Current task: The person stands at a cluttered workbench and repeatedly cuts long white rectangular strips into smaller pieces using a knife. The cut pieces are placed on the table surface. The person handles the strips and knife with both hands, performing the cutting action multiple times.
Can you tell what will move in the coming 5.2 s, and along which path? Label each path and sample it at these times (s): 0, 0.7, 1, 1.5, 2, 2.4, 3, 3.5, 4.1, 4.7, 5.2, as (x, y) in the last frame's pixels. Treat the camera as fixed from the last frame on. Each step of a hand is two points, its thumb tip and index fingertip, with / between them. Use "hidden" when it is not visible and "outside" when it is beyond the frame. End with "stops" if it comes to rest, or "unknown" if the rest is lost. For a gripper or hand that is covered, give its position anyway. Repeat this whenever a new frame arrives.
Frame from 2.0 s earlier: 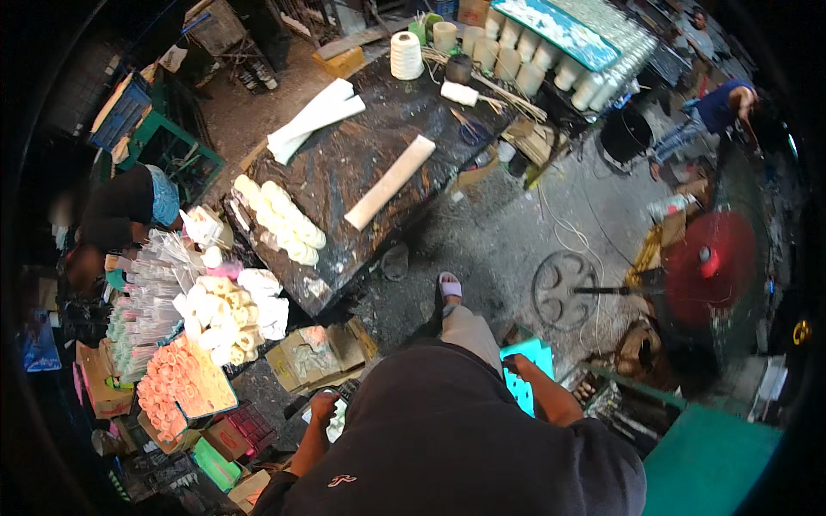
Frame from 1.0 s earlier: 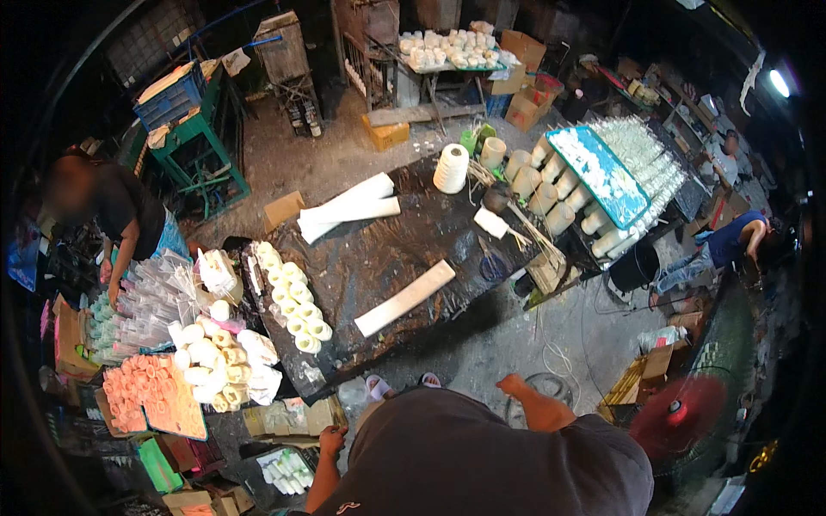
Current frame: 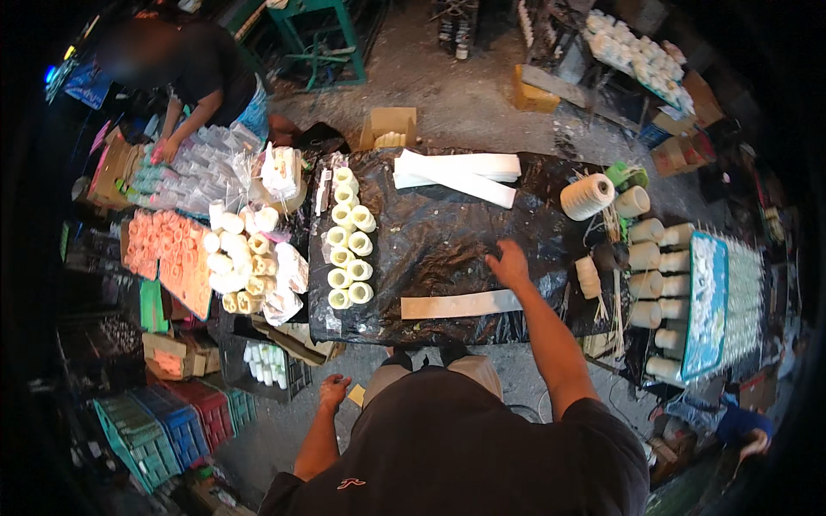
left hand: (348, 379)/(341, 379) (369, 427)/(358, 428) (377, 429)/(366, 432) (372, 421)/(360, 423) (369, 432)/(359, 434) (363, 433)/(352, 432) (377, 426)/(365, 428) (343, 367)/(331, 362) (305, 317)/(299, 307) (272, 305)/(274, 309) (292, 314)/(286, 307)
right hand: (488, 257)/(498, 242) (495, 213)/(502, 187) (500, 208)/(503, 187) (472, 196)/(453, 157) (469, 198)/(455, 173) (472, 200)/(460, 161) (479, 269)/(468, 240) (470, 306)/(473, 284) (396, 349)/(406, 331) (297, 277)/(306, 275) (264, 302)/(289, 271)

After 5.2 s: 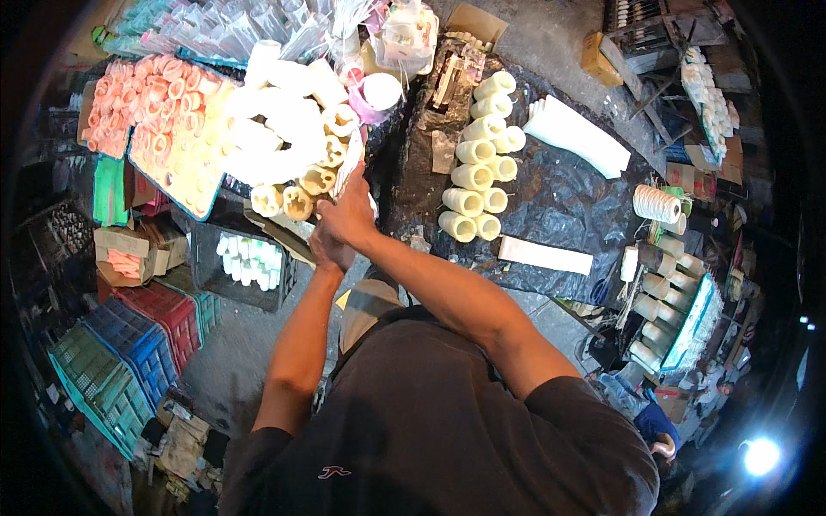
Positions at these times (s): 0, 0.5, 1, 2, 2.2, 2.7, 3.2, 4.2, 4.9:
crumpled white plastic bag: (352, 174) (348, 197) (346, 192) (361, 184) stops
left hand: (352, 224)/(341, 211) (336, 216)/(331, 213) (393, 322)/(382, 318) (398, 387)/(399, 391) (380, 386)/(380, 388) (294, 351)/(294, 351) (295, 356)/(296, 358) (303, 298)/(303, 293) (312, 302)/(311, 300)
right hand: (323, 206)/(366, 166) (351, 151)/(356, 149) (362, 198)/(367, 168) (451, 292)/(442, 275) (524, 304)/(531, 298) (417, 318)/(425, 295) (460, 328)/(471, 334) (442, 351)/(443, 352) (458, 338)/(459, 340)

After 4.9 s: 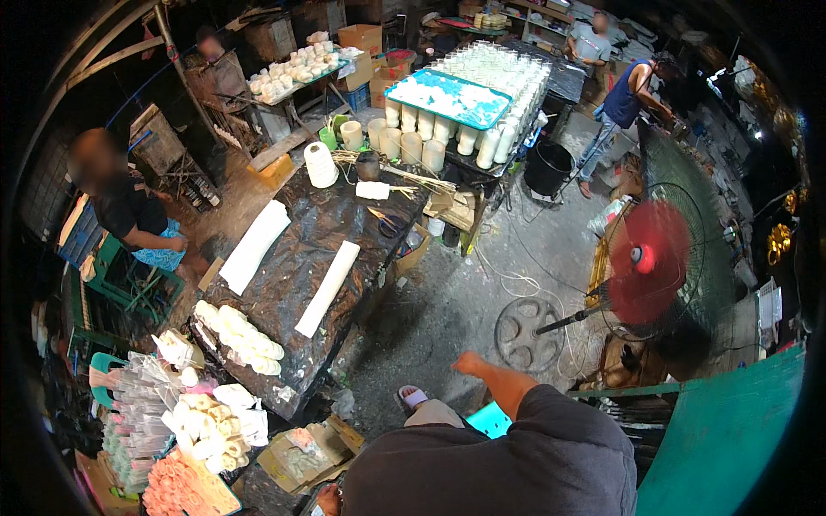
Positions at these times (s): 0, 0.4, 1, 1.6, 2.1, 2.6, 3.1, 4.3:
wide-bladed scraper knife: hidden hidden hidden hidden hidden hidden (310, 221) (307, 197)
left hand: (333, 484)/(338, 484) (329, 505)/(331, 506) (339, 510)/(340, 510) (348, 492)/(355, 496) (352, 479)/(353, 482) (352, 461)/(343, 458) (344, 398)/(335, 390) (343, 346)/(322, 340)
right hand: (449, 370)/(458, 367) (436, 405)/(446, 402) (446, 467)/(449, 457) (391, 463)/(391, 454) (395, 469)/(396, 463) (499, 451)/(507, 450) (430, 365)/(437, 359) (318, 217)/(317, 209)

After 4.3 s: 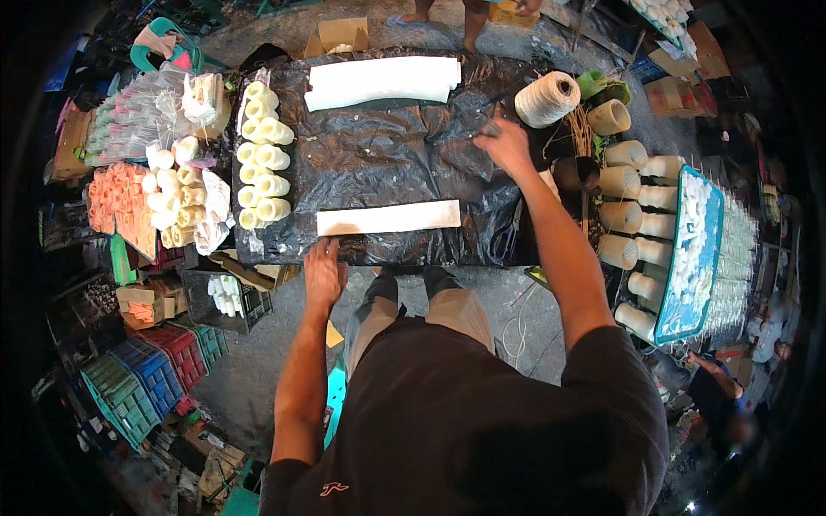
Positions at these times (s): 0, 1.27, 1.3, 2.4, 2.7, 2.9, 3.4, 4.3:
wide-bladed scraper knife: (489, 132) (446, 210) (445, 211) (444, 208) (441, 211) (449, 208) (437, 210) (429, 209)
left hand: (344, 268)/(336, 243) (361, 246)/(353, 213) (368, 245)/(361, 212) (402, 228)/(404, 206) (402, 230)/(404, 206) (422, 228)/(419, 203) (439, 222)/(442, 198) (430, 227)/(427, 195)
right hand: (478, 140)/(489, 130) (460, 214)/(463, 210) (461, 211)/(463, 208) (449, 198)/(454, 196) (448, 203)/(452, 202) (462, 201)/(464, 198) (452, 201)/(454, 198) (449, 203)/(452, 197)

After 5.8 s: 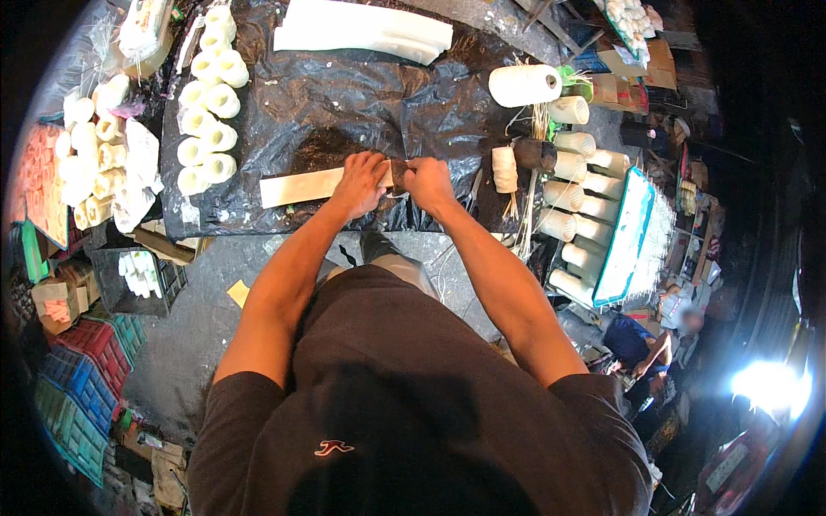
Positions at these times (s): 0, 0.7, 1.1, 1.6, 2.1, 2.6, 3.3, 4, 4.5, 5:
long cream wax strip: (325, 184) (323, 184) (320, 184) (318, 184) (313, 185) (315, 182) (314, 182) (307, 184) (306, 186) (314, 182)
wide-bladed scraper knife: (401, 174) (393, 172) (393, 172) (387, 174) (373, 176) (380, 175) (367, 176) (317, 184) (312, 184) (299, 186)
left hand: (381, 190)/(387, 162) (374, 189)/(380, 163) (368, 190)/(373, 160) (366, 191)/(369, 159) (361, 192)/(365, 159) (281, 207)/(280, 181) (274, 201)/(253, 176) (278, 207)/(268, 174) stops
right hand: (409, 171)/(409, 168) (400, 172)/(401, 170) (404, 170)/(403, 166) (396, 172)/(396, 166) (374, 175)/(380, 176) (392, 174)/(391, 169) (370, 173)/(373, 173) (322, 183)/(325, 175) (316, 181)/(321, 182) (303, 190)/(309, 188)

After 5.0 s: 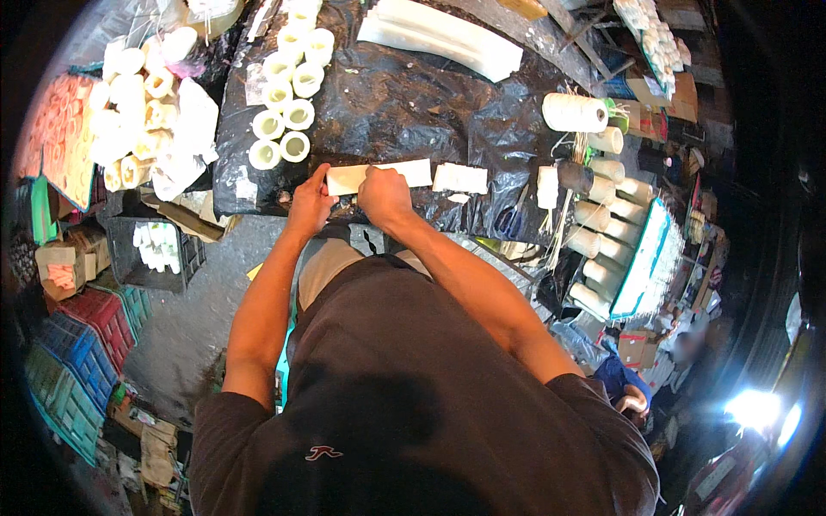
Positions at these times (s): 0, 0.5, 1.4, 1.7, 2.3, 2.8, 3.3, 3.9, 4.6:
long cream wax strip: (377, 175) (382, 176) (381, 176) (380, 176) (378, 174) (382, 172) (381, 171) (378, 173) (338, 175)
wide-bladed scraper knife: (365, 178) (434, 173) (433, 172) (430, 173) (428, 178) (429, 174) (426, 175) (421, 174) (414, 165)
left hand: (334, 200)/(328, 166) (379, 195)/(378, 162) (375, 193)/(376, 163) (375, 193)/(376, 163) (376, 193)/(377, 162) (387, 185)/(376, 165) (376, 187)/(379, 156) (376, 188)/(379, 158) (393, 184)/(375, 154)
right hand: (371, 182)/(375, 181) (443, 173)/(442, 170) (441, 170)/(439, 166) (440, 173)/(438, 169) (442, 177)/(442, 171) (439, 179)/(437, 173) (437, 172)/(437, 166) (426, 168)/(429, 169) (421, 167)/(425, 165)

